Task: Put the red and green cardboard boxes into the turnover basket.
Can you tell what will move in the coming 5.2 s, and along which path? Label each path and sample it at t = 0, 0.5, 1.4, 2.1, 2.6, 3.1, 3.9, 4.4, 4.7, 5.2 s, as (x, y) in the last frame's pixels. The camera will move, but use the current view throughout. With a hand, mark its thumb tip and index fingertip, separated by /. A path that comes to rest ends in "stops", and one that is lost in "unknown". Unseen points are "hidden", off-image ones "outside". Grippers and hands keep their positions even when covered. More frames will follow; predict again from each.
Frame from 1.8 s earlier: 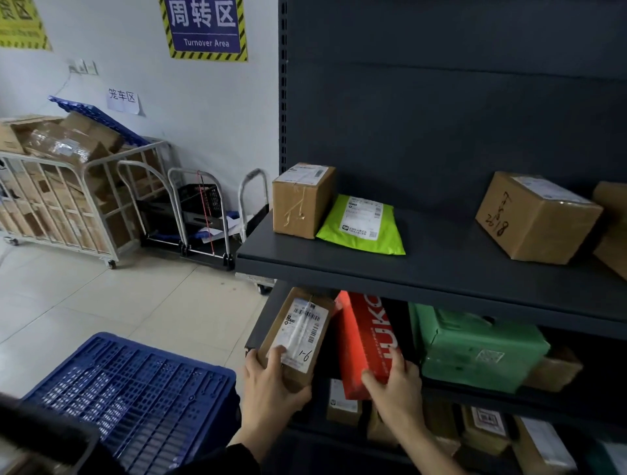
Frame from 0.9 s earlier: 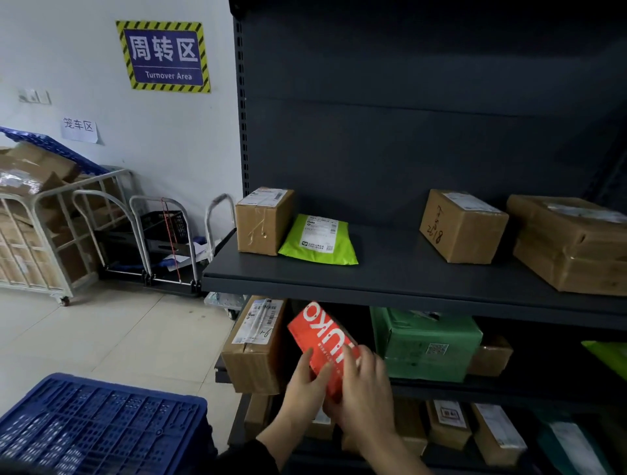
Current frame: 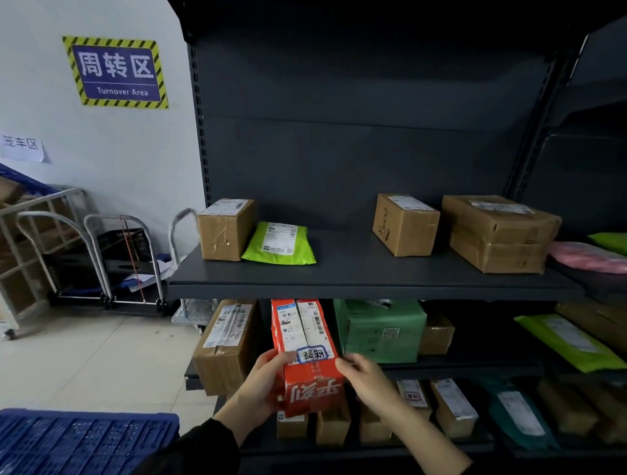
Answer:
red cardboard box: (306, 355) (308, 363) (320, 356) (319, 368) (318, 382) (321, 362) (412, 355) (473, 368) (481, 370) (479, 362)
green cardboard box: (382, 330) (382, 330) (386, 332) (384, 347) (386, 353) (369, 335) (387, 330) stops
small brown box with scribbled label and red sticker: (437, 335) (437, 335) (437, 335) (437, 335) (437, 335) (437, 335) (430, 338) (484, 326) (502, 335) (509, 339)
left hand: (301, 358)/(288, 353) (300, 367)/(292, 363) (315, 357)/(301, 358) (315, 374)/(303, 369) (312, 389)/(304, 382) (312, 371)/(308, 362) (447, 383)/(389, 367) (505, 386)/(442, 371) (478, 376)/(464, 371) (478, 368)/(463, 364)
right hand: (334, 358)/(334, 356) (327, 372)/(323, 367) (397, 325)/(397, 296) (404, 377)/(389, 340) (405, 387)/(396, 349) (389, 329)/(380, 304) (418, 322)/(436, 309) (484, 360)/(495, 334) (521, 381)/(508, 352) (507, 347)/(530, 319)

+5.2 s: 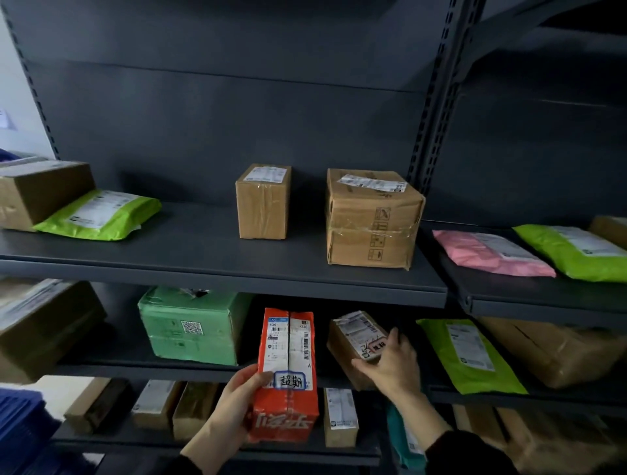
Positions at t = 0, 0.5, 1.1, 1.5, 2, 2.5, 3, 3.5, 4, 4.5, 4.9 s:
red cardboard box: (286, 373) (287, 368) (264, 393) (210, 415) (151, 461) (164, 442) outside outside outside outside outside
small brown box with scribbled label and red sticker: (359, 347) (357, 348) (333, 354) (293, 390) hidden hidden hidden outside outside outside outside
left hand: (273, 381)/(271, 374) (275, 375)/(271, 366) (248, 407)/(245, 386) (191, 440)/(198, 403) outside/(136, 460) outside/(160, 447) outside outside outside outside outside
right hand: (352, 356)/(397, 323) (349, 373)/(393, 340) (318, 417)/(380, 362) (285, 398)/(298, 375) (192, 440)/(201, 432) (212, 426)/(223, 405) (166, 460)/(176, 431) outside outside outside outside

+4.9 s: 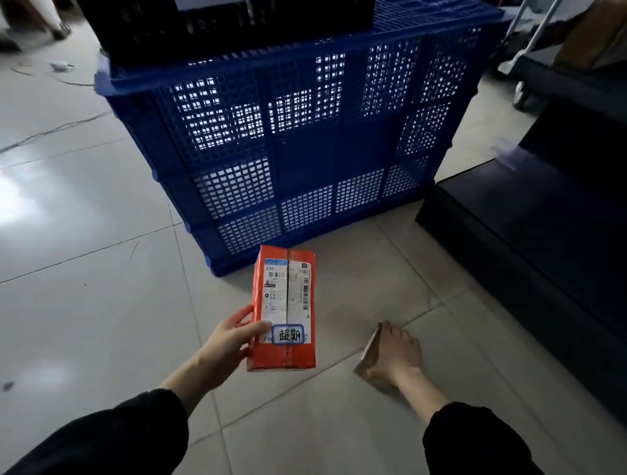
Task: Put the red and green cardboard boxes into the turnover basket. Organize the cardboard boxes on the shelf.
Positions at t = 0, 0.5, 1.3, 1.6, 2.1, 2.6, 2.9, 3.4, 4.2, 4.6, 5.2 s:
red cardboard box: (284, 308) (310, 137) hidden hidden hidden hidden outside outside outside outside outside
small brown box with scribbled label and red sticker: (377, 357) (578, 3) hidden hidden hidden hidden outside outside outside stops
left hand: (277, 325)/(272, 305) (298, 141)/(289, 163) unknown
right hand: (357, 364)/(381, 324) (506, 137)/outside unknown

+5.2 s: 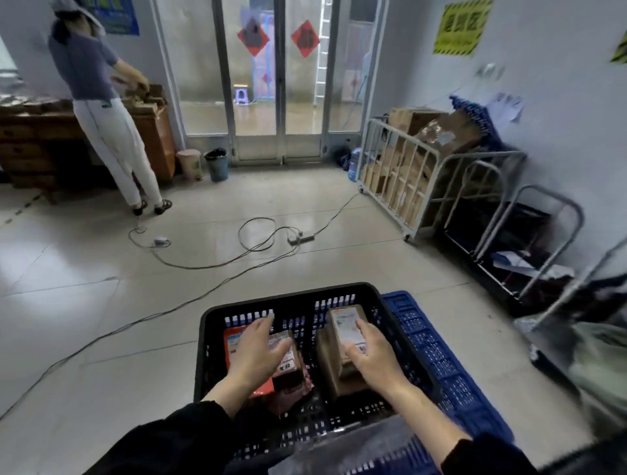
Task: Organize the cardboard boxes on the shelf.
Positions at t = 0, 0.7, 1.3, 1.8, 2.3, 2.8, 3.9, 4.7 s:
left hand: (290, 335)/(271, 307) outside/(541, 410) outside outside outside outside outside outside
right hand: (341, 337)/(352, 311) outside unknown

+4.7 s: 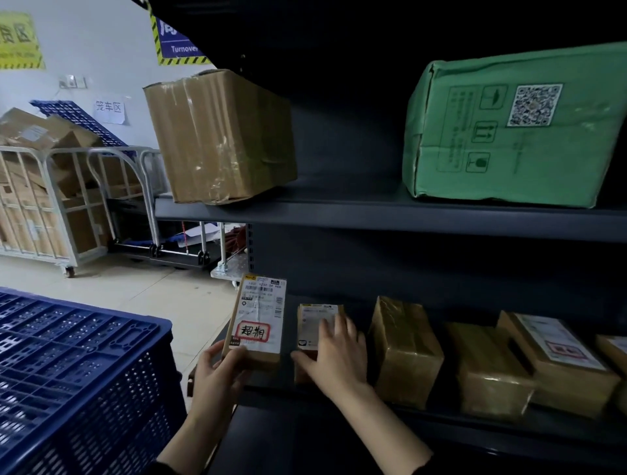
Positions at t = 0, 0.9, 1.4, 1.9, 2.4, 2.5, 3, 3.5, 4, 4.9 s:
slim brown box with red sticker: (257, 320) (317, 314) (310, 315) (323, 311) (322, 313) (322, 313) (319, 312) (339, 319) (405, 305) (406, 306)
brown box with handwritten mark on label: (406, 351) (391, 358) (390, 339) (399, 344) (399, 349) (400, 350) (392, 346) (394, 355) (412, 373) (412, 373)
left hand: (243, 348)/(233, 336) (303, 338)/(290, 329) (297, 340)/(284, 333) (310, 336)/(297, 328) (309, 338)/(296, 329) (309, 337)/(294, 328) (307, 334)/(294, 327) (326, 340)/(312, 330) (390, 325)/(376, 316) (398, 329)/(378, 317)
right hand: (293, 346)/(323, 310) (423, 349)/(430, 342) (390, 331)/(411, 330) (412, 332)/(408, 346) (371, 341)/(409, 316) (382, 342)/(413, 320) (414, 347)/(417, 348) (416, 344)/(423, 339) (466, 365)/(497, 349) (469, 365)/(497, 338)

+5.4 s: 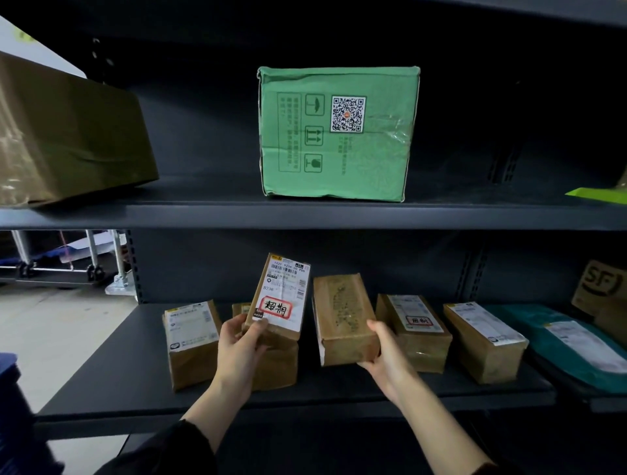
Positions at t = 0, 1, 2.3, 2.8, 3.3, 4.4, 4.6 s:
slim brown box with red sticker: (279, 297) (272, 299) (296, 296) (344, 290) (363, 291) (371, 306) (374, 302)
small tape-wrapped brown box: (344, 319) (341, 350) (346, 345) stops
wider brown box with red sticker: (414, 331) (414, 331) (414, 331) (410, 332) (418, 327) (408, 327) (416, 318)
left hand: (266, 320)/(252, 313) (257, 323)/(244, 315) (282, 317)/(269, 309) (333, 313)/(330, 311) (354, 308)/(348, 306) (383, 312)/(364, 298) (380, 313)/(363, 297)
right hand: (362, 322)/(362, 320) (365, 338)/(361, 345) (371, 331)/(368, 333) (429, 322)/(446, 334) (433, 348)/(436, 343) (426, 321)/(422, 331) (435, 320)/(436, 324)

